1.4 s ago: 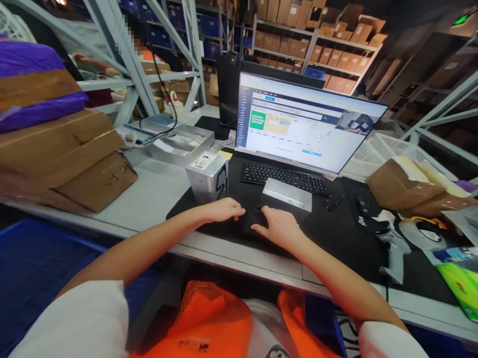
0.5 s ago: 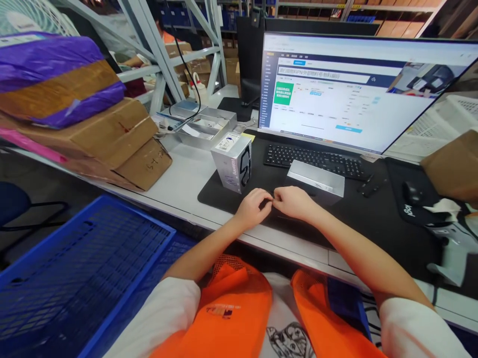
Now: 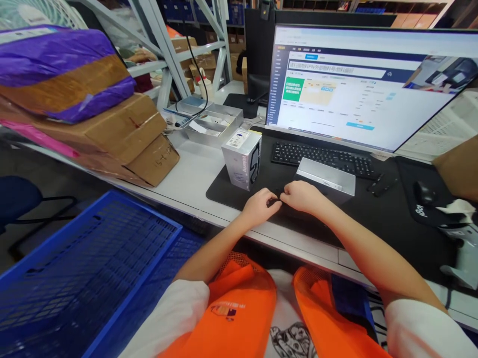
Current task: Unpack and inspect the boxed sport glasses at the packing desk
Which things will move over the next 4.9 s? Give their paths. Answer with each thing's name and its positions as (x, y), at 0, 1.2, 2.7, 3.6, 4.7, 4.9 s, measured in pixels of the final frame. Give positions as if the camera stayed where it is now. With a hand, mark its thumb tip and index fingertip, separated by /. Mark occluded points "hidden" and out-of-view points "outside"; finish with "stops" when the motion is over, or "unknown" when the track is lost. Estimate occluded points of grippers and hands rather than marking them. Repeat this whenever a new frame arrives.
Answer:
black glasses case: (275, 203) (326, 200) (317, 205) (322, 211) (336, 179) (330, 179)
grey drawstring pouch: hidden hidden (423, 184) (373, 199) (375, 199) (372, 203)
left hand: (279, 202)/(277, 203) (310, 202)/(311, 207) (308, 232)/(311, 198) (296, 226)/(290, 220) (323, 189)/(325, 175) (319, 188)/(320, 175)
right hand: (283, 195)/(288, 200) (345, 218)/(350, 224) (413, 195)/(419, 202) (378, 204)/(378, 208) (388, 202)/(381, 203) (387, 214)/(385, 208)

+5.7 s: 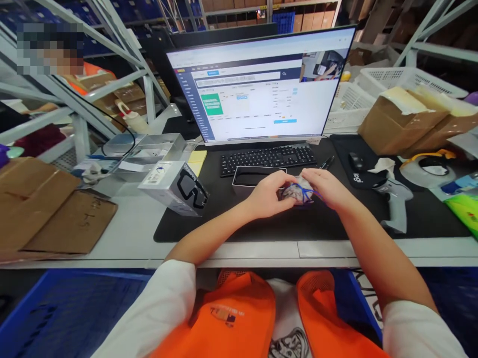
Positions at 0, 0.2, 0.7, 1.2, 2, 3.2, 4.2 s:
grey drawstring pouch: (297, 192) (273, 185) (263, 194) (265, 203) (260, 203) (281, 166) (280, 175)
white translucent protective sleeve: hidden hidden hidden hidden hidden (300, 153) (311, 156)
purple sport glasses: hidden hidden hidden hidden hidden (300, 153) (311, 156)
left hand: (293, 198)/(297, 184) (264, 183)/(260, 175) (259, 187)/(257, 184) (266, 190)/(266, 186) (259, 183)/(246, 192) (272, 196)/(268, 162) (280, 182)/(271, 185)
right hand: (299, 171)/(301, 186) (274, 172)/(271, 168) (277, 182)/(272, 183) (275, 186)/(271, 187) (282, 192)/(279, 199) (310, 143)/(308, 149) (341, 118)/(336, 131)

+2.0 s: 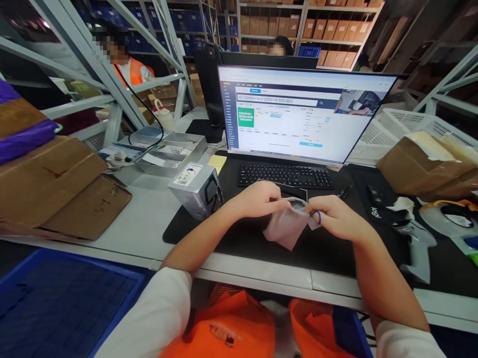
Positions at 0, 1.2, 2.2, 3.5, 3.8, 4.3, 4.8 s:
grey drawstring pouch: (287, 224) (312, 190) (303, 196) (306, 202) stops
white translucent protective sleeve: hidden (337, 181) (344, 186) (249, 141) stops
purple sport glasses: hidden (337, 181) (344, 186) (250, 143) stops
left hand: (291, 203)/(273, 209) (299, 218)/(297, 182) (304, 204)/(291, 204) (241, 147)/(246, 145) stops
right hand: (314, 217)/(308, 223) (351, 175)/(345, 179) (385, 156)/(373, 166) (281, 177)/(281, 172) (290, 193)/(284, 191) (274, 186)/(268, 187) (262, 196)/(256, 195)

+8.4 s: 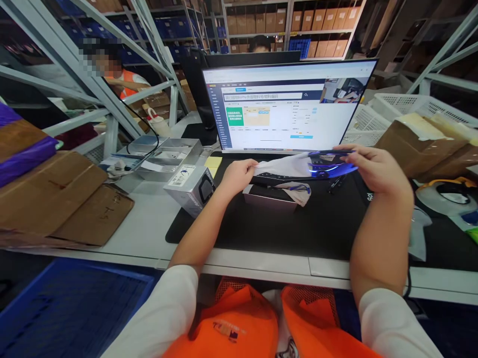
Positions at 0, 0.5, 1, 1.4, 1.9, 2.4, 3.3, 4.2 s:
white translucent protective sleeve: (284, 166) (294, 196) (279, 194) stops
purple sport glasses: (323, 165) (323, 167) (324, 169) (291, 185) (289, 172) (285, 173) (267, 161) (279, 181)
white cleaning cloth: (397, 188) (397, 188) (397, 188) (397, 188) (397, 188) (397, 188) (401, 185) (308, 171)
left hand: (253, 168)/(259, 168) (279, 199)/(278, 193) (274, 189)/(274, 183) (274, 176)/(282, 181) (252, 161)/(274, 165) (280, 182)/(276, 154) (249, 163)/(256, 146) (269, 179)/(280, 159)

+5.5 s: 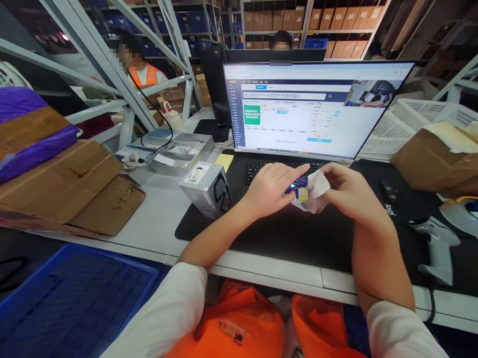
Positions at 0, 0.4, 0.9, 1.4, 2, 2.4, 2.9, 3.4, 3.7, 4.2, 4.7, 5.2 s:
purple sport glasses: (300, 188) (301, 187) (303, 187) (302, 187) (295, 192) (289, 168) (291, 167) (301, 168) (302, 165) (299, 167) (284, 175) (297, 181)
white cleaning cloth: (317, 188) (318, 198) (324, 198) (323, 195) (308, 195) (330, 167) (293, 192) (312, 183) (306, 185) (325, 178) (316, 195) (309, 210)
left hand: (292, 187)/(309, 168) (295, 187)/(306, 179) (290, 184)/(301, 174) (292, 185)/(301, 175) (295, 187)/(303, 179) (270, 170)/(273, 156) (279, 174)/(274, 162) (287, 180)/(282, 167) (290, 180)/(283, 166) (288, 171)/(279, 158) (288, 177)/(298, 157) (302, 190)/(308, 172)
right hand: (317, 193)/(312, 186) (310, 201)/(308, 199) (316, 198)/(313, 199) (314, 195)/(311, 195) (304, 189)/(306, 194) (331, 159)/(325, 161) (290, 181)/(285, 181) (306, 174)/(302, 170) (303, 175)/(304, 173) (327, 162)/(326, 158) unknown

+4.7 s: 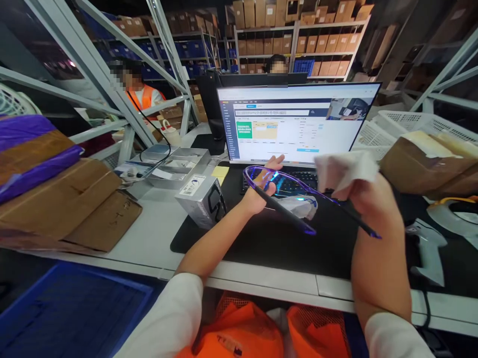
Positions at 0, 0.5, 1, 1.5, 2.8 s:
purple sport glasses: (273, 184) (285, 188) (280, 187) (279, 193) (280, 192)
white cleaning cloth: (302, 201) (297, 215) (295, 215) (298, 219) (293, 187)
left hand: (275, 185)/(285, 167) (289, 197)/(295, 181) (284, 196)/(287, 184) (285, 200)/(287, 182) (288, 202)/(274, 186)

